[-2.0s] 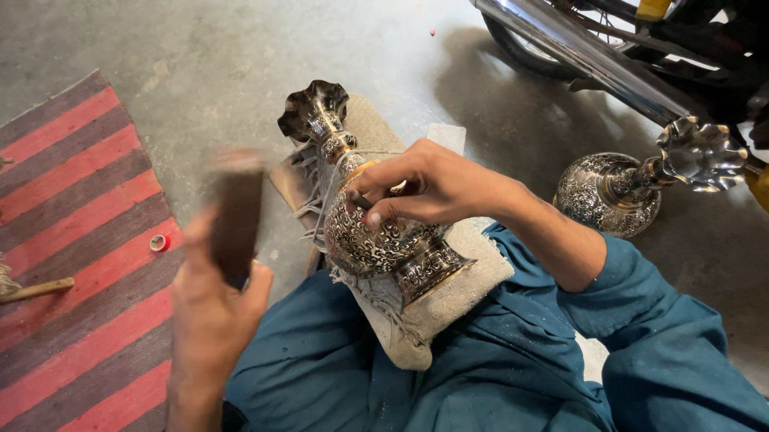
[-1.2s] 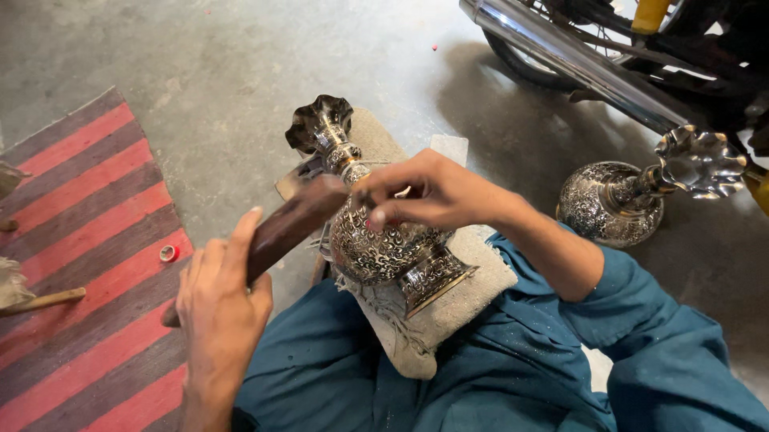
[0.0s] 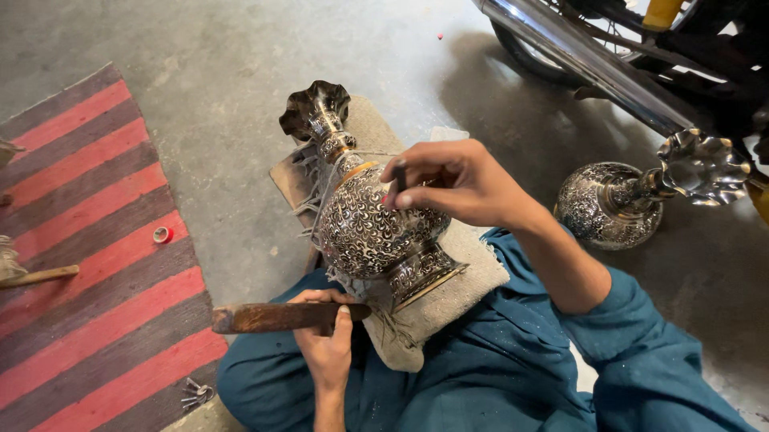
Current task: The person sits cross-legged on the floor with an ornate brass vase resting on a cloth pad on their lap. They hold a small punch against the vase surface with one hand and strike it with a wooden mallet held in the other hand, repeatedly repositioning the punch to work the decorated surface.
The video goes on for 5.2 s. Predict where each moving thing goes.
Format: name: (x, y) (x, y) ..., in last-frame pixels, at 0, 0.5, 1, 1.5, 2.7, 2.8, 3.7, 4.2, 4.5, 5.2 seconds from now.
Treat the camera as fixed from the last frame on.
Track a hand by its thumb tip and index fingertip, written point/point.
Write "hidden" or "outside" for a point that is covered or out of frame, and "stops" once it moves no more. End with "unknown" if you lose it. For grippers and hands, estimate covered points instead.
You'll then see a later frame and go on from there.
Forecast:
dark wooden mallet stick: (288, 317) (290, 313) (252, 274) (265, 243) (260, 221) (264, 209) (284, 167) (278, 142) (278, 173) (276, 170)
small metal punch: (400, 184) (369, 199) (366, 202) (364, 201) (385, 172) stops
left hand: (346, 309)/(319, 293) (335, 329)/(302, 300) (295, 303)/(253, 278) (286, 278)/(251, 211) (270, 269)/(237, 206) (268, 261)/(239, 193) (256, 218)/(269, 139) (252, 211)/(256, 132) (251, 210)/(268, 136) (253, 204)/(265, 125)
right hand: (401, 204)/(384, 181) (380, 222)/(350, 192) (378, 223)/(350, 200) (378, 222)/(357, 207) (385, 187)/(374, 168) (383, 188)/(374, 168) (381, 186)/(369, 165) (381, 187)/(368, 166) stops

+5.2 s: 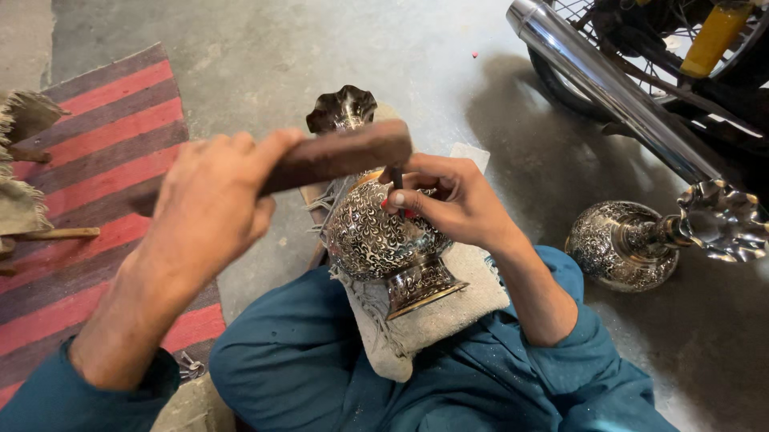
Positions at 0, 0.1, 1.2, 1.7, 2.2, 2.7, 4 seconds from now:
dark wooden mallet stick: (294, 164) (292, 133) (291, 155) (293, 167) (258, 181) (239, 238) (281, 176)
small metal punch: (398, 182) (398, 183) (399, 182) (398, 181) (415, 167) (387, 183) (390, 186)
left hand: (268, 194)/(291, 122) (265, 180)/(276, 114) (270, 195)/(270, 126) (263, 200)/(288, 131) (265, 233)/(247, 171) (287, 282)/(261, 250) (258, 206)/(271, 131)
right hand: (387, 192)/(378, 174) (387, 194)/(377, 173) (389, 195)/(379, 174) (386, 192)/(376, 174) (408, 179)/(395, 160) (384, 200)/(374, 183) (385, 203)/(379, 178)

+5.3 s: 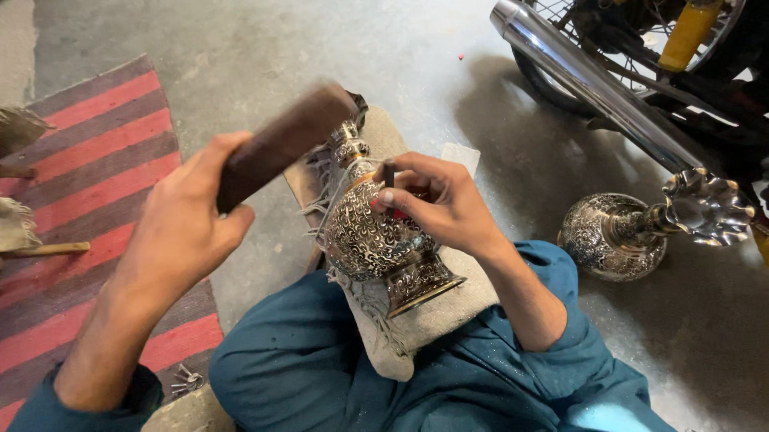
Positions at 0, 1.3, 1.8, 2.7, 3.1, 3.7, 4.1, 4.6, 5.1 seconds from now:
dark wooden mallet stick: (267, 156) (272, 163) (274, 166) (259, 248) (275, 223) (246, 211) (232, 219) (251, 213) (241, 241)
small metal punch: (389, 181) (382, 184) (381, 182) (362, 195) (362, 194) (360, 195) (359, 194) (359, 192) (373, 176)
left hand: (244, 206)/(250, 139) (247, 204)/(254, 137) (250, 204)/(258, 138) (296, 290)/(266, 249) (284, 268)/(252, 212) (270, 255)/(239, 195) (265, 247)/(243, 187) (269, 259)/(241, 210) (272, 277)/(245, 246)
right hand: (383, 197)/(376, 174) (377, 198)/(369, 177) (380, 199)/(370, 179) (371, 216)/(355, 199) (369, 217)/(355, 203) (370, 215)/(353, 202) (370, 217)/(357, 207) (369, 214)/(351, 194) (375, 196)/(357, 184)

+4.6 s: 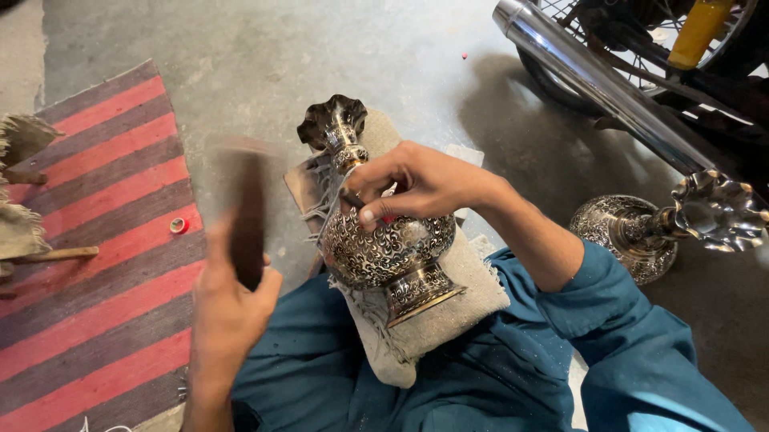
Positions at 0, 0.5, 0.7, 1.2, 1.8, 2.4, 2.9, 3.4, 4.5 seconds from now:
dark wooden mallet stick: (248, 223) (238, 250) (270, 273) (292, 305) (362, 329) (349, 356) (334, 387) (329, 346) (235, 264)
small metal punch: (356, 202) (369, 185) (375, 205) (421, 237) (402, 322) (380, 418) (476, 208) (384, 233) (352, 228)
left hand: (267, 268)/(238, 220) (270, 286)/(243, 255) (296, 309)/(278, 291) (315, 342)/(297, 317) (359, 343)/(328, 302) (449, 305)/(459, 279) (402, 315)/(407, 304) (346, 381)/(334, 358) (229, 294)/(216, 232)
right hand: (366, 224)/(348, 204) (371, 206)/(353, 193) (377, 221)/(364, 204) (401, 264)/(395, 261) outside (485, 404)/(466, 387) (464, 217)/(470, 190) (378, 246)/(374, 221) (364, 234)/(355, 209)

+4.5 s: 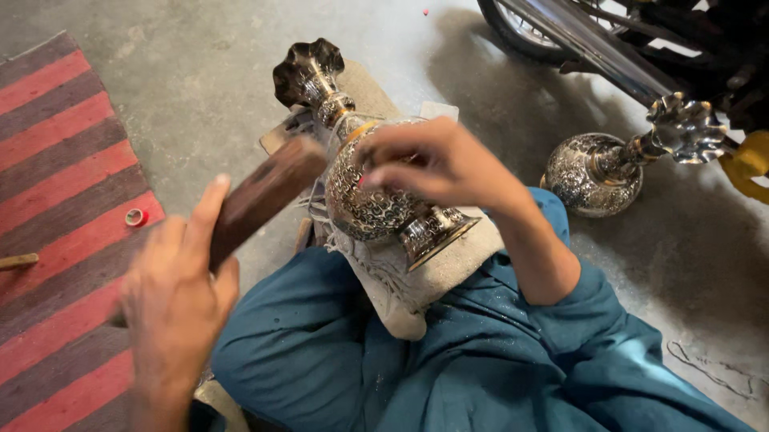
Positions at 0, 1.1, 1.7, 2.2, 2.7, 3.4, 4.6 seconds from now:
dark wooden mallet stick: (246, 214) (310, 334) (336, 318) (276, 324) (349, 176) (374, 160) (351, 175)
small metal punch: (368, 166) (482, 123) (429, 144) (420, 153) (417, 148) (414, 148) (412, 152)
left hand: (234, 258)/(214, 185) (359, 305)/(331, 302) (374, 300)/(353, 289) (336, 316)/(272, 296) (303, 250)/(303, 127) (313, 205)/(327, 85) (303, 215)/(302, 110)
right hand: (381, 170)/(369, 145) (471, 133)/(470, 117) (430, 158)/(416, 142) (416, 168)/(408, 143) (413, 165)/(403, 136) stops

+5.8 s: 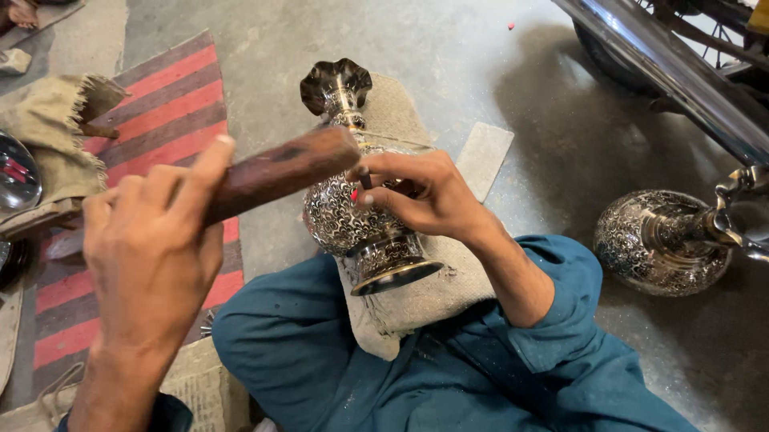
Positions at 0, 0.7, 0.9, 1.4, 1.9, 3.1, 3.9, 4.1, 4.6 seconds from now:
dark wooden mallet stick: (240, 188) (242, 194) (217, 205) (249, 215) (269, 187) (252, 170) (231, 162) (254, 182) (268, 169)
small metal punch: (367, 184) (367, 184) (382, 174) (384, 180) (382, 182) stops
left hand: (213, 220)/(225, 142) (216, 224)/(225, 155) (226, 246)/(199, 181) (260, 263)/(224, 189) (248, 233)/(256, 132) (243, 206)/(239, 134) (225, 211)/(239, 140) (246, 218)/(240, 145) (249, 221)/(250, 142)
right hand: (363, 197)/(351, 171) (366, 199)/(354, 171) (377, 190)/(365, 166) (381, 197)/(375, 170) (378, 197)/(371, 171) (374, 199)/(367, 178) (375, 197)/(365, 178) stops

